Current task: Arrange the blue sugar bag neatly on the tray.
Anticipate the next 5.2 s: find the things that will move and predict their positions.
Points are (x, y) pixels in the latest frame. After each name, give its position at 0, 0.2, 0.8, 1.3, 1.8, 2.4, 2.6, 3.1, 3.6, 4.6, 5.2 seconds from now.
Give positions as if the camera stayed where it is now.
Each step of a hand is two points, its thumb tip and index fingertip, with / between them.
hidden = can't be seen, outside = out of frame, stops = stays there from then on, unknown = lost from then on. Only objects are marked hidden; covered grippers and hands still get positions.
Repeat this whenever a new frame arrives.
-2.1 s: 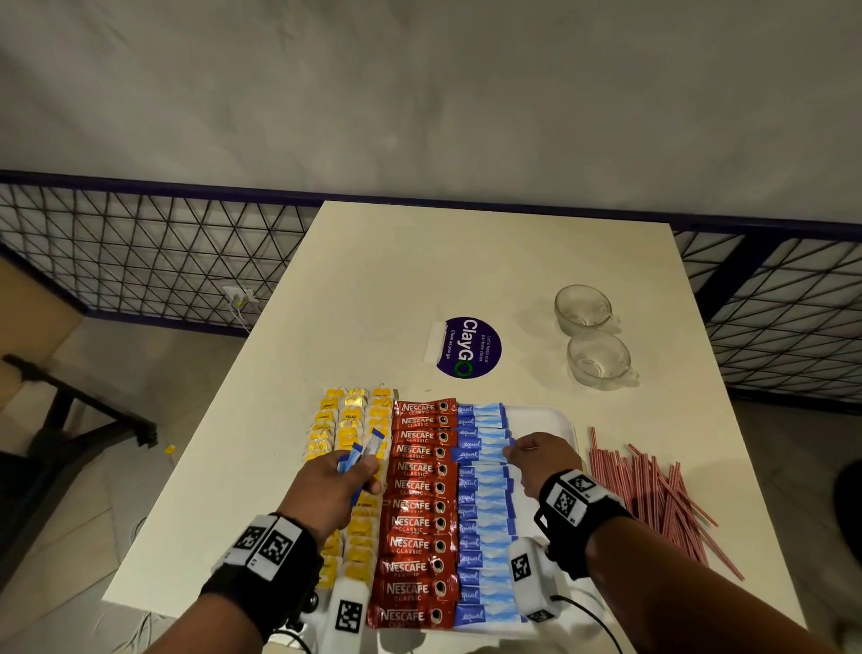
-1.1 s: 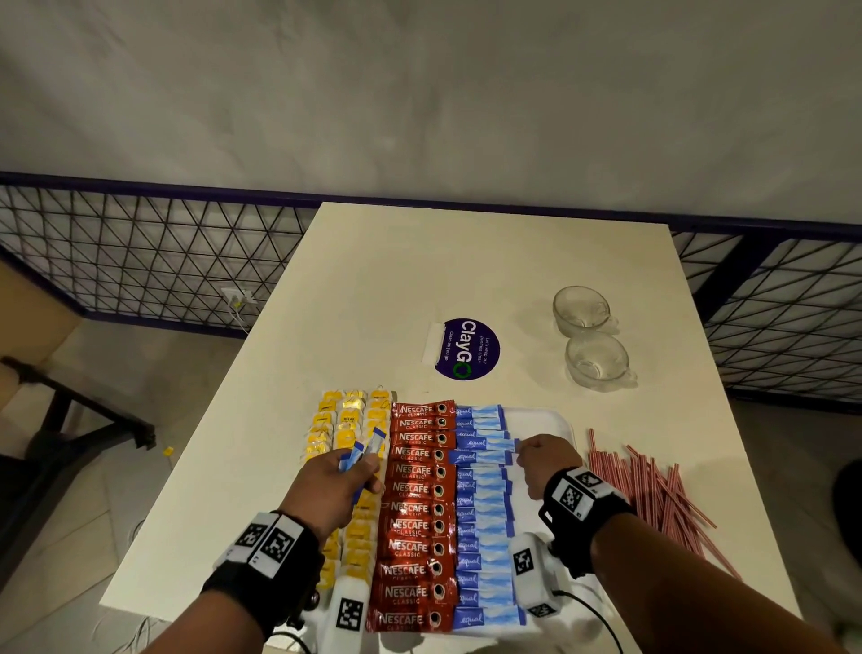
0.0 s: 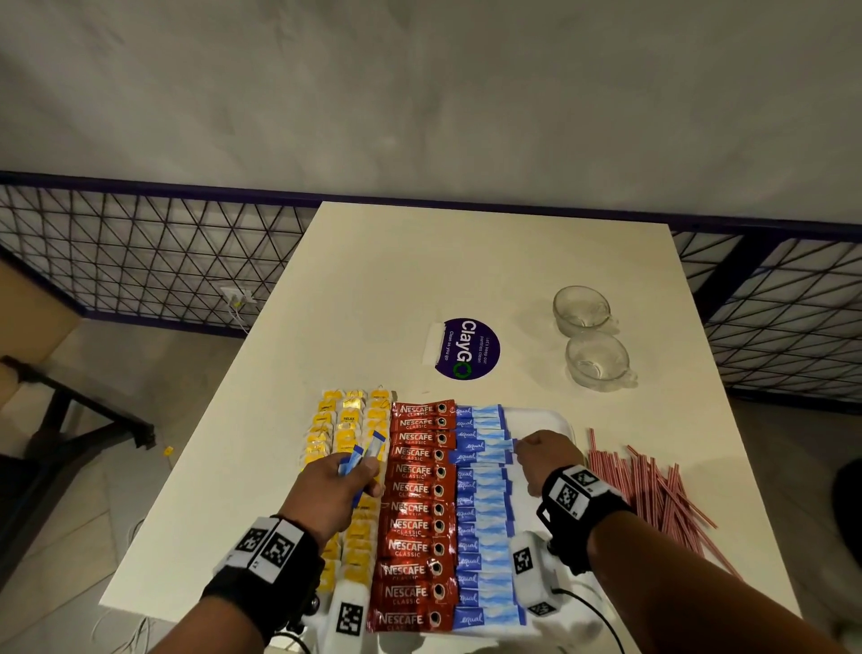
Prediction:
blue sugar sachet: (372, 449) (372, 449) (370, 449) (371, 450) (407, 465) (455, 451) (467, 449) (491, 438) (487, 473) (481, 468) (482, 467)
blue sugar sachet: (352, 460) (351, 460) (349, 462) (350, 461) (383, 470) (404, 446) (413, 449) (388, 437) (365, 453) stops
left hand: (372, 454)/(376, 474) (371, 453)/(374, 473) (369, 454)/(373, 479) (370, 455)/(373, 478) (409, 470)/(402, 486) (427, 449)/(422, 470) (436, 453)/(440, 453) (416, 438)/(417, 429) (391, 452)/(394, 452) (388, 457)/(392, 461) (390, 460)/(391, 465)
right hand: (513, 440)/(516, 459) (514, 440)/(516, 460) (507, 445)/(506, 461) (500, 452)/(508, 459) (477, 422)/(481, 428) (480, 439)/(480, 447) (493, 427)/(488, 446) (516, 441)/(519, 440) (518, 479)/(514, 478) (503, 465)/(509, 468) (508, 459)/(510, 470)

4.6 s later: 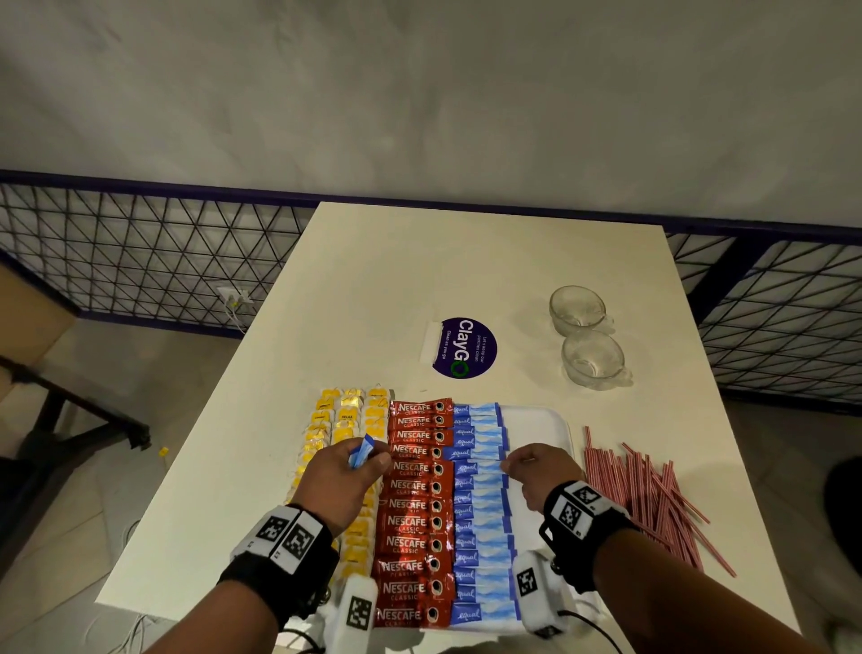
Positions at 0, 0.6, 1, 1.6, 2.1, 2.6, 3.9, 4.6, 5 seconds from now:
blue sugar sachet: (362, 452) (362, 454) (363, 454) (415, 461) (462, 450) (465, 448) (478, 475) stops
blue sugar sachet: hidden hidden hidden hidden (408, 448) (412, 439) (364, 468) stops
left hand: (386, 454)/(390, 457) (388, 457)/(389, 461) (388, 457)/(390, 461) (443, 466)/(430, 486) (439, 451)/(439, 468) (436, 444)/(448, 445) (392, 469)/(393, 461) stops
right hand: (500, 462)/(505, 465) (504, 457)/(507, 467) (502, 460)/(503, 469) (467, 438)/(467, 436) (477, 439)/(482, 439) (486, 440)/(490, 449) (499, 473)/(511, 480) stops

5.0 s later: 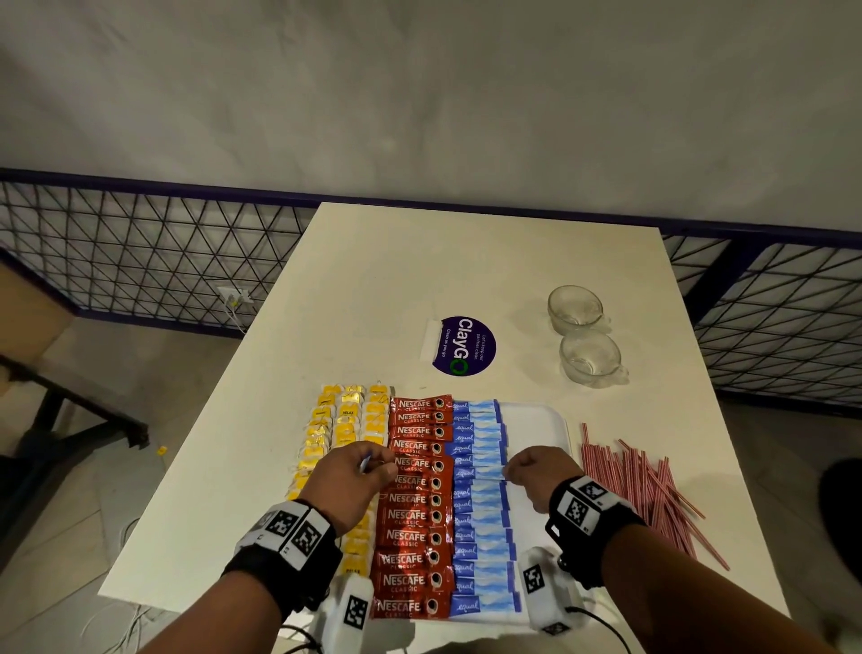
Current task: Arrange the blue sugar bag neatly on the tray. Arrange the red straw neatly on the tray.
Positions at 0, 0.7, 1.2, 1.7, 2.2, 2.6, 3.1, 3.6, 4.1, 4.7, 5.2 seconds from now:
blue sugar sachet: (365, 461) (441, 456) (464, 447) (470, 441) (467, 425) (482, 454) (485, 486) (482, 486) (482, 484) (480, 484) hidden
left hand: (394, 464)/(395, 459) (441, 478)/(436, 404) (436, 437)/(434, 459) (438, 433)/(444, 438) (440, 428)/(437, 404) (340, 433)/(328, 430) (309, 481)/(286, 507) (305, 485)/(286, 506) (305, 487)/(287, 509) (303, 485)/(291, 508) (419, 421)/(406, 403)
right hand: (503, 470)/(509, 476) (451, 436)/(462, 462) (485, 435)/(499, 442) (490, 444)/(488, 438) (503, 425)/(501, 435) (511, 449)/(511, 458) (520, 488)/(514, 490) (514, 487)/(508, 489) (513, 478)/(507, 486) (507, 474)/(507, 484) (588, 467)/(590, 468)

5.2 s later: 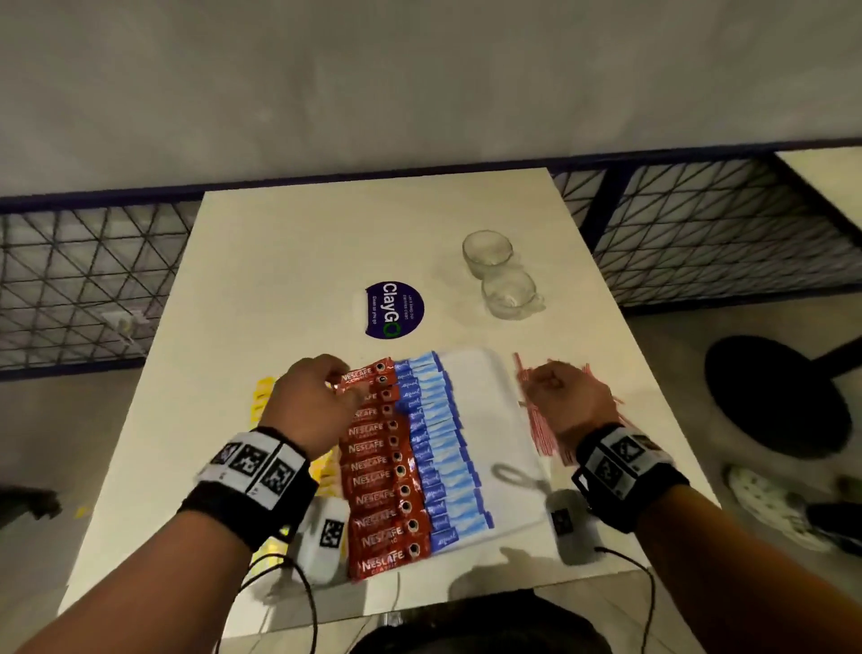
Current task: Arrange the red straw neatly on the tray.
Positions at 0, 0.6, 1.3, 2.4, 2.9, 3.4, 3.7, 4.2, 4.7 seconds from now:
bunch of red straws: (545, 422) (564, 413) (576, 408) (558, 384) (580, 332) (551, 284) (547, 288) (544, 319) (526, 281)
bunch of red straws: (597, 405) (605, 414) (608, 408) (610, 416) stops
left hand: (364, 382)/(348, 370) (560, 402)/(543, 419) (575, 403)/(574, 413) (563, 370)/(552, 377) (596, 332)/(589, 323) (585, 259)/(586, 284) (553, 285)/(556, 291) (552, 325)/(545, 320) (555, 252)/(552, 270)
right hand: (527, 385)/(529, 385) (595, 391)/(613, 388) (587, 398)/(599, 388) (591, 341)/(601, 348) (561, 263)/(537, 290) (569, 267)/(513, 309) (567, 255)/(510, 282) (518, 269)/(503, 287) (528, 268)/(490, 313)

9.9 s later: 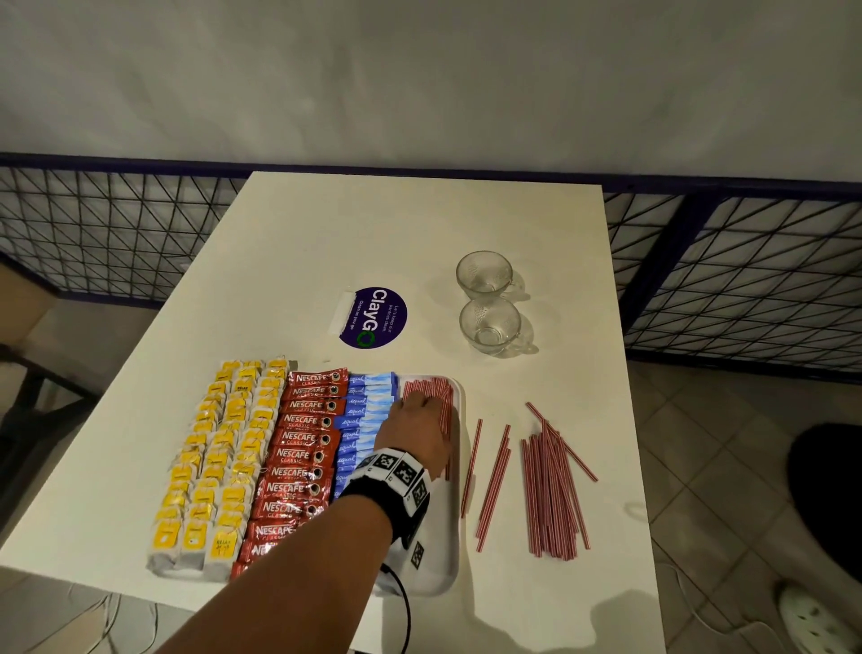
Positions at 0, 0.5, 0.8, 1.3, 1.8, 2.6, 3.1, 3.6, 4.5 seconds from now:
bunch of red straws: (550, 492) (550, 492) (550, 492) (550, 492) (550, 492) (539, 489) (517, 469) (514, 463) (469, 405)

